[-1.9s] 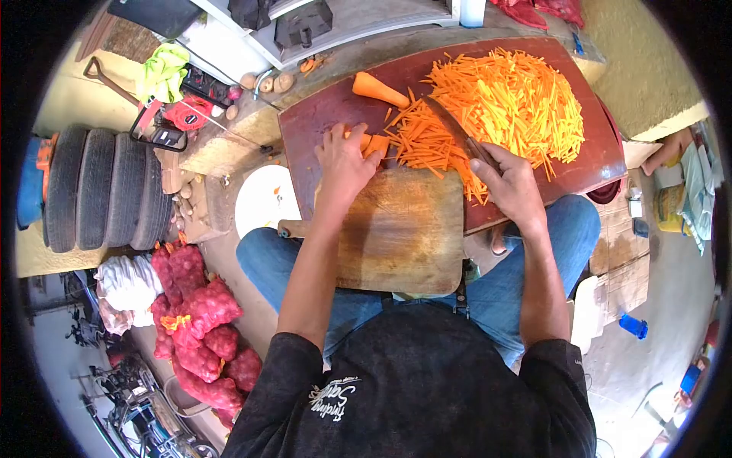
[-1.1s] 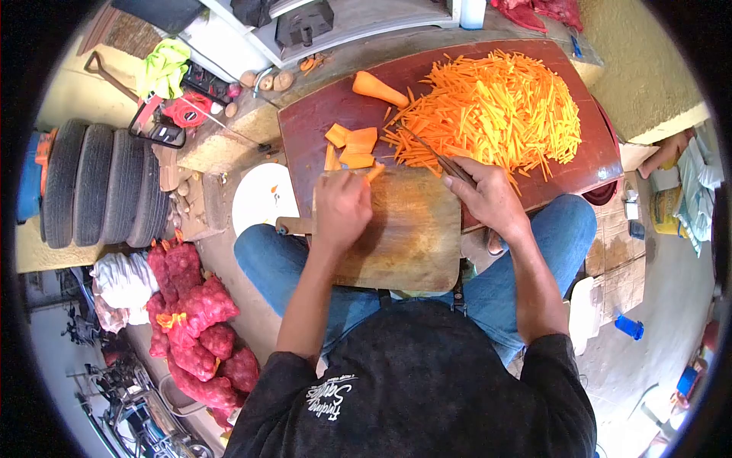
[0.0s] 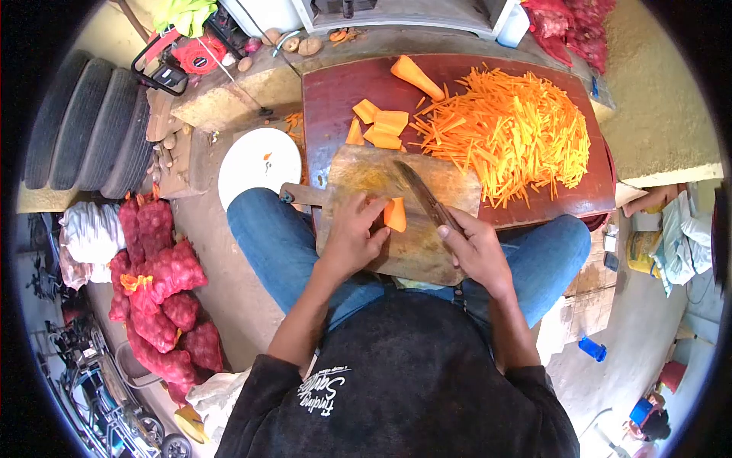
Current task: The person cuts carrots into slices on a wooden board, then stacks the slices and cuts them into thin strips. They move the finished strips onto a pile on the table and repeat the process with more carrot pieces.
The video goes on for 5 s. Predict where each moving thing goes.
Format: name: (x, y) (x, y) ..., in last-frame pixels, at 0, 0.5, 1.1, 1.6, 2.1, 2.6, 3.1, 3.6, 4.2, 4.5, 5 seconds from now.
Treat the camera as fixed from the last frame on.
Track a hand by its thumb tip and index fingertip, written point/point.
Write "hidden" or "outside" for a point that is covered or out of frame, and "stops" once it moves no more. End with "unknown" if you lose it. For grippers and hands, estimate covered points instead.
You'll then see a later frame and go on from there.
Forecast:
kitchen knife with patterned blade: (427, 200) (419, 220) (412, 224) (404, 215) (408, 229) (409, 232) (406, 231) (394, 218) (409, 238) (395, 223) (407, 238)
left hand: (385, 232)/(386, 205) (401, 240)/(402, 218) (404, 239)/(407, 226) (401, 235)/(405, 222) (399, 234)/(402, 221) (397, 235)/(400, 221) (394, 236)/(400, 223) (394, 236)/(396, 224) (392, 237)/(394, 227) (392, 235)/(395, 223) (390, 242)/(391, 229)
right hand: (439, 230)/(438, 214) (437, 250)/(435, 232) (433, 263)/(433, 235) (422, 253)/(425, 228) (422, 257)/(423, 236) (424, 264)/(427, 241) (422, 265)/(423, 242) (412, 257)/(414, 234) (422, 267)/(422, 243) (412, 259)/(414, 236) (419, 267)/(419, 245)

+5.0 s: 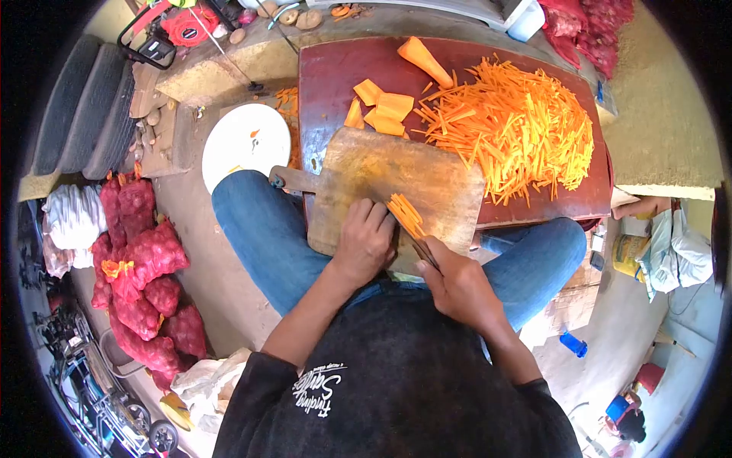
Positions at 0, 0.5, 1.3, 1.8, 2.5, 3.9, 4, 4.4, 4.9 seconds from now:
kitchen knife with patterned blade: (408, 234) (405, 229) (404, 229) (412, 237) (421, 209) (453, 204) (439, 202) (439, 204) (436, 211)
stack of broad carrot slices: (395, 104) (395, 104) (395, 104) (395, 104) (395, 104) (398, 213) (401, 216) (416, 225) (416, 225)
bunch of thin carrot strips: (406, 215) (406, 215) (406, 215) (406, 215) (431, 190) (439, 178) stops
left hand: (388, 235)/(390, 221) (388, 235)/(389, 222) (388, 234)/(388, 225) (375, 219)/(373, 218) (373, 167)/(370, 155) (392, 218)/(386, 193) (395, 224)/(390, 200) (422, 189)/(432, 159) (439, 181)/(453, 144)
right hand: (420, 266)/(422, 242) (419, 264)/(422, 242) (417, 265)/(418, 243) (426, 268)/(426, 246) (441, 248)/(442, 223) (458, 240)/(464, 213) (448, 238)/(455, 213) (452, 246)/(460, 218) (444, 247)/(450, 219)

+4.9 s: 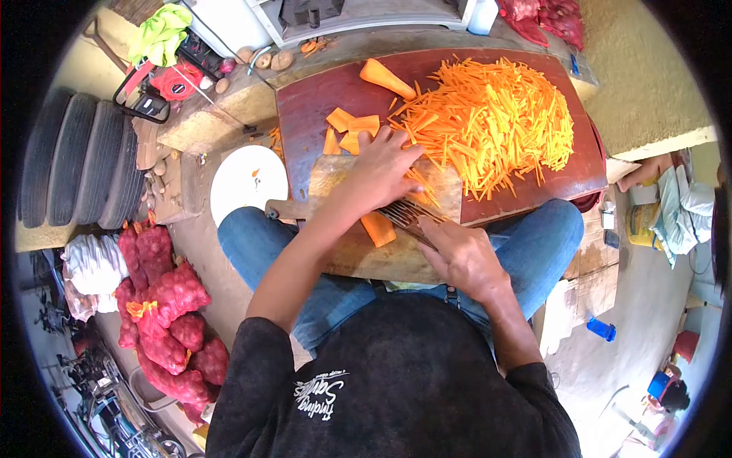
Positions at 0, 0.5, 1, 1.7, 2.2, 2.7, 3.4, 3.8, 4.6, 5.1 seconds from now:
kitchen knife with patterned blade: (409, 216) (407, 214) (411, 226) (404, 247) (407, 243) (402, 240) (397, 238) (393, 234) (390, 236) (396, 244)
stack of broad carrot slices: (379, 228) (379, 228) (372, 228) (369, 232) (368, 226) hidden hidden hidden (360, 228) (356, 228)
left hand: (414, 189)/(421, 151) (403, 173)/(406, 142) (375, 238)/(371, 218) (393, 247)/(392, 224) (391, 243)/(393, 227) (389, 244)/(391, 229) (387, 244)/(388, 230) (387, 245)/(389, 230) (384, 247)/(386, 233) (383, 248)/(385, 235)
right hand: (424, 249)/(424, 221) (426, 252)/(427, 224) (429, 263)/(428, 244) (422, 280)/(423, 252) (427, 282)/(426, 250) (420, 271)/(419, 245) (411, 270)/(411, 239) (413, 268)/(409, 241) (407, 270)/(407, 241) (412, 277)/(409, 248)

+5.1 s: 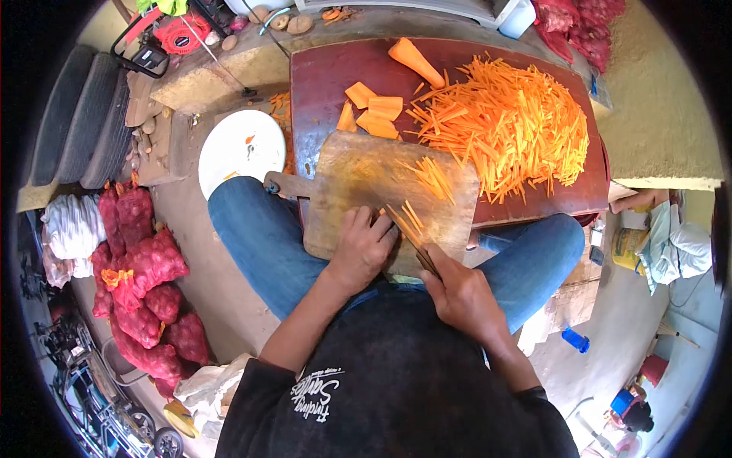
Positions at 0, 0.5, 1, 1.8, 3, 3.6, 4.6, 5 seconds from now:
kitchen knife with patterned blade: (411, 238) (406, 235) (393, 223) (395, 227) (404, 240) (396, 233) (388, 226) (393, 205)
right hand: (423, 275)/(425, 244) (414, 266)/(415, 236) (410, 260)/(409, 230) (404, 257)/(407, 226) (413, 270)/(413, 241) (412, 264)/(411, 235) (403, 259)/(402, 227) (411, 239)/(409, 215)

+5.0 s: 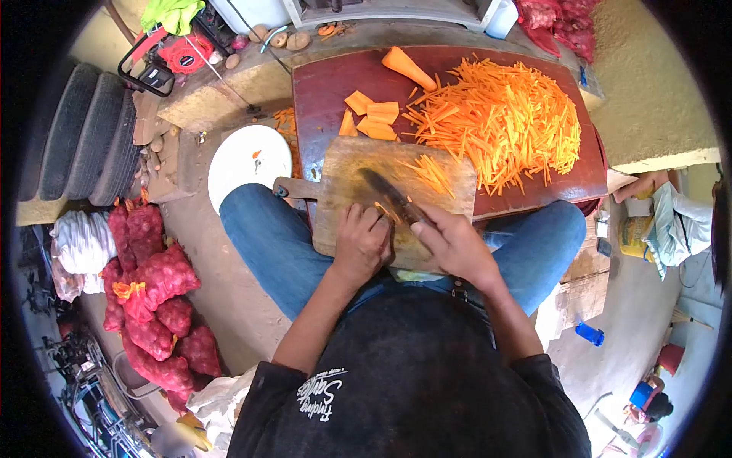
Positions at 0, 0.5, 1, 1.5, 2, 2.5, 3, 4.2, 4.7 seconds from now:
kitchen knife with patterned blade: (395, 198) (404, 215) (414, 193) (426, 207) (425, 207) (401, 217) (399, 218) (417, 201) (420, 211)
stack of rectangular carrot slices: (383, 112) (383, 112) (383, 112) (383, 112) (383, 112) (383, 112) (386, 111) (401, 218) (401, 215)
small bunch of thin carrot strips: (395, 212) (413, 207) (420, 177) stops
left hand: (384, 233)/(387, 222) (378, 218)/(377, 216) (378, 208)/(378, 205) (418, 190)/(427, 153) (433, 190)/(441, 147) (375, 134)/(372, 113) (383, 118)/(382, 99) (398, 242)/(403, 215) (412, 232)/(403, 213)
right hand: (414, 229)/(411, 208) (429, 244)/(424, 223) (437, 224)/(428, 197) (441, 242)/(439, 210) (442, 238)/(437, 211) (427, 250)/(422, 223) (423, 255)/(419, 227) (433, 238)/(433, 208) (435, 247)/(433, 218)

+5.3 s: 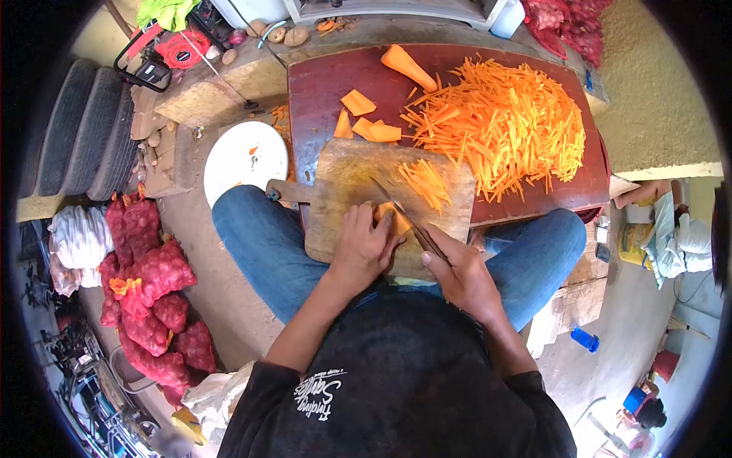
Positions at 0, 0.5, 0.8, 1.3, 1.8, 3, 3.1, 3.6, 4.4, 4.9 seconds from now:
kitchen knife with patterned blade: (411, 222) (418, 240) (412, 228) (403, 215) (404, 225) (399, 225) (409, 235) (402, 229) (402, 229) (392, 222)
stack of rectangular carrot slices: (392, 219) (390, 218) (386, 212) (382, 212) (378, 212) hidden hidden hidden hidden hidden
right hand: (423, 258)/(424, 225) (438, 282)/(439, 245) (428, 264)/(428, 231) (420, 257)/(421, 221) (421, 264)/(421, 227) (416, 264)/(418, 226) (422, 270)/(422, 231) (417, 266)/(419, 230) (417, 266)/(417, 231) (409, 257)/(406, 225)

